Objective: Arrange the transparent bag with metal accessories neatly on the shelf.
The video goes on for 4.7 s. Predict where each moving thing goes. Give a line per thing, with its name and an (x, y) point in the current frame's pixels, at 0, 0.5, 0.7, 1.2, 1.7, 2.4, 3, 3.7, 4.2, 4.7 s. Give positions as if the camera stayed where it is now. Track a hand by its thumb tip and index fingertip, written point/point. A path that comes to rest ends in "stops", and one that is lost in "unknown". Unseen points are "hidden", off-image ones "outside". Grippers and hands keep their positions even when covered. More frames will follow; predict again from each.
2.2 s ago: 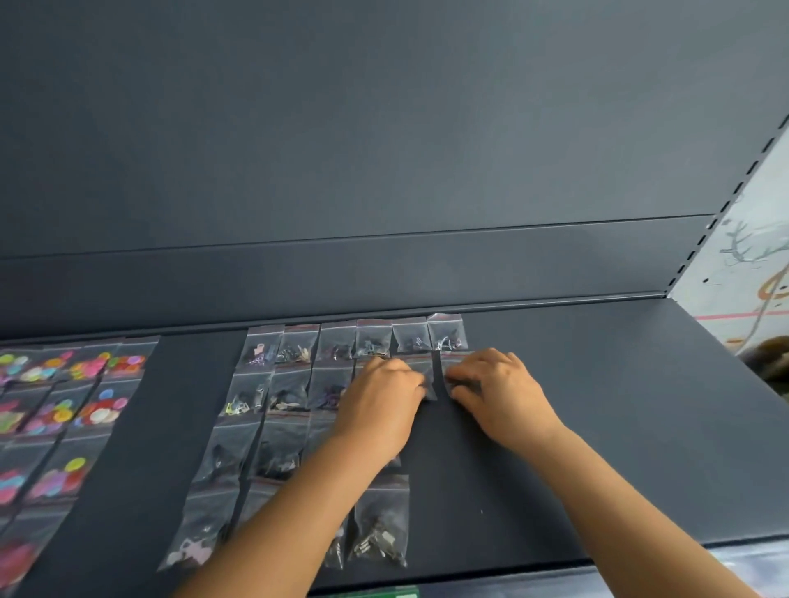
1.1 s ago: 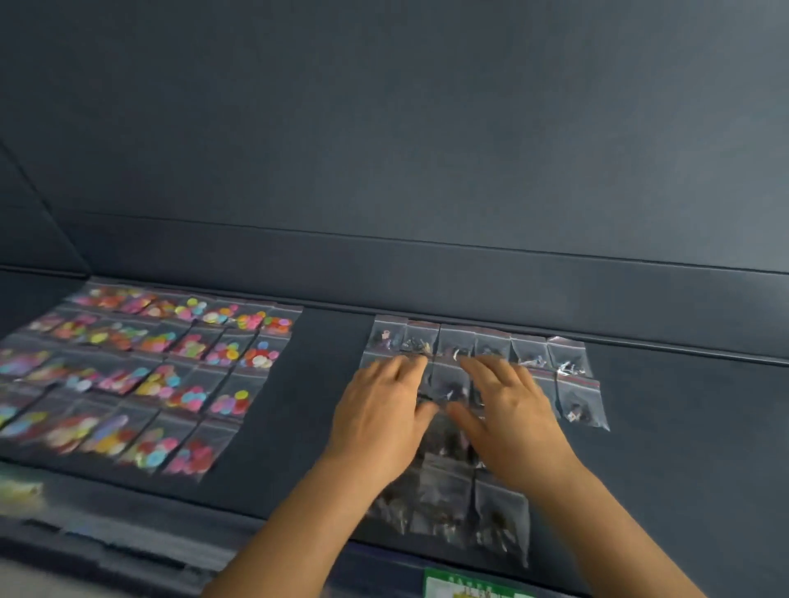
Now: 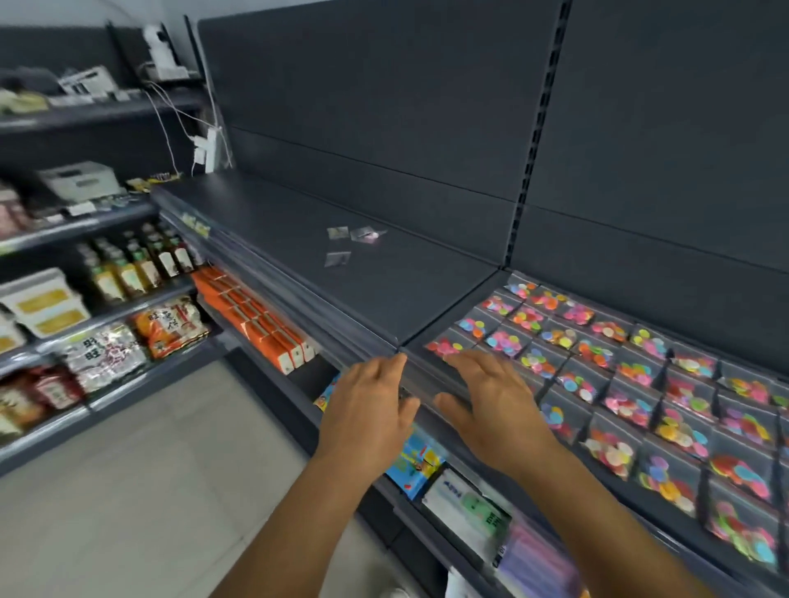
clear bag of gold metal accessories: (338, 232) (338, 232) (338, 232) (341, 229) (339, 250) (372, 236) (524, 324) outside outside outside
clear bag of dark metal accessories: (337, 259) (337, 259) (337, 259) (342, 252) (353, 251) (382, 233) (538, 332) outside hidden hidden
left hand: (419, 386)/(401, 336) (342, 273)/(333, 248) (334, 260)/(330, 242) (335, 238)/(338, 222) (337, 236)/(331, 232) (371, 231)/(371, 238) (534, 313)/(535, 321) outside outside outside
right hand: (436, 389)/(447, 344) (354, 274)/(365, 255) (348, 255)/(359, 239) (345, 249)/(347, 243) (351, 250)/(365, 248) (389, 235)/(384, 235) (551, 328)/(539, 326) outside outside unknown

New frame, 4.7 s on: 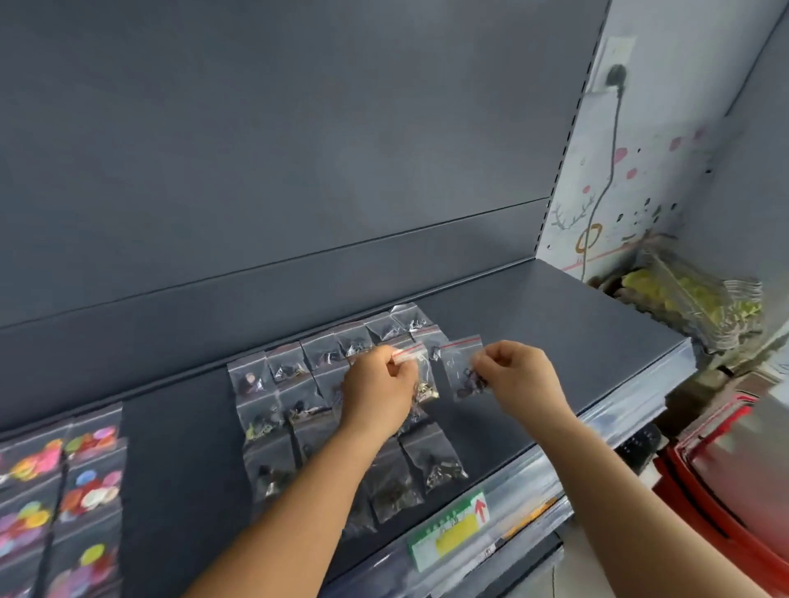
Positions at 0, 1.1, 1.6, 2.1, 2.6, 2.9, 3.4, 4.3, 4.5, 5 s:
clear bag of gold metal accessories: (418, 374) (440, 386) (439, 386) (432, 383) stops
left hand: (409, 357)/(408, 375) (443, 386)/(441, 374) (445, 387)/(430, 356) (277, 472)/(228, 418) outside unknown
right hand: (477, 357)/(475, 372) (462, 378)/(451, 377) (457, 377)/(440, 347) (288, 470)/(272, 403) outside unknown

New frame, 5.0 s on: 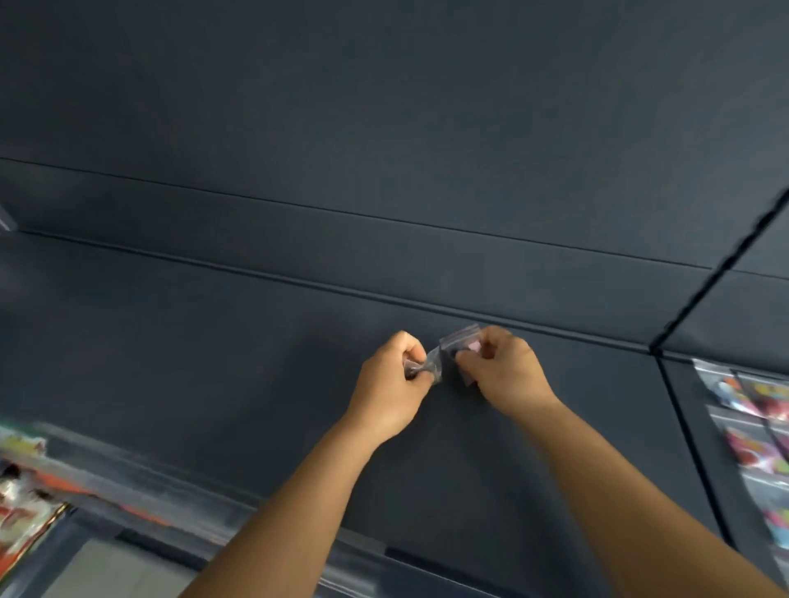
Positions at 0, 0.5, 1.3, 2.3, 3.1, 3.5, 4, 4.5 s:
clear bag of black metal accessories: (427, 365) (624, 394) outside outside outside outside outside outside
clear bag of pink metal accessories: (464, 349) (669, 398) hidden hidden outside outside outside outside
left hand: (428, 368)/(423, 362) (661, 415)/(650, 399) unknown
right hand: (462, 352)/(466, 355) (654, 405)/(644, 406) unknown

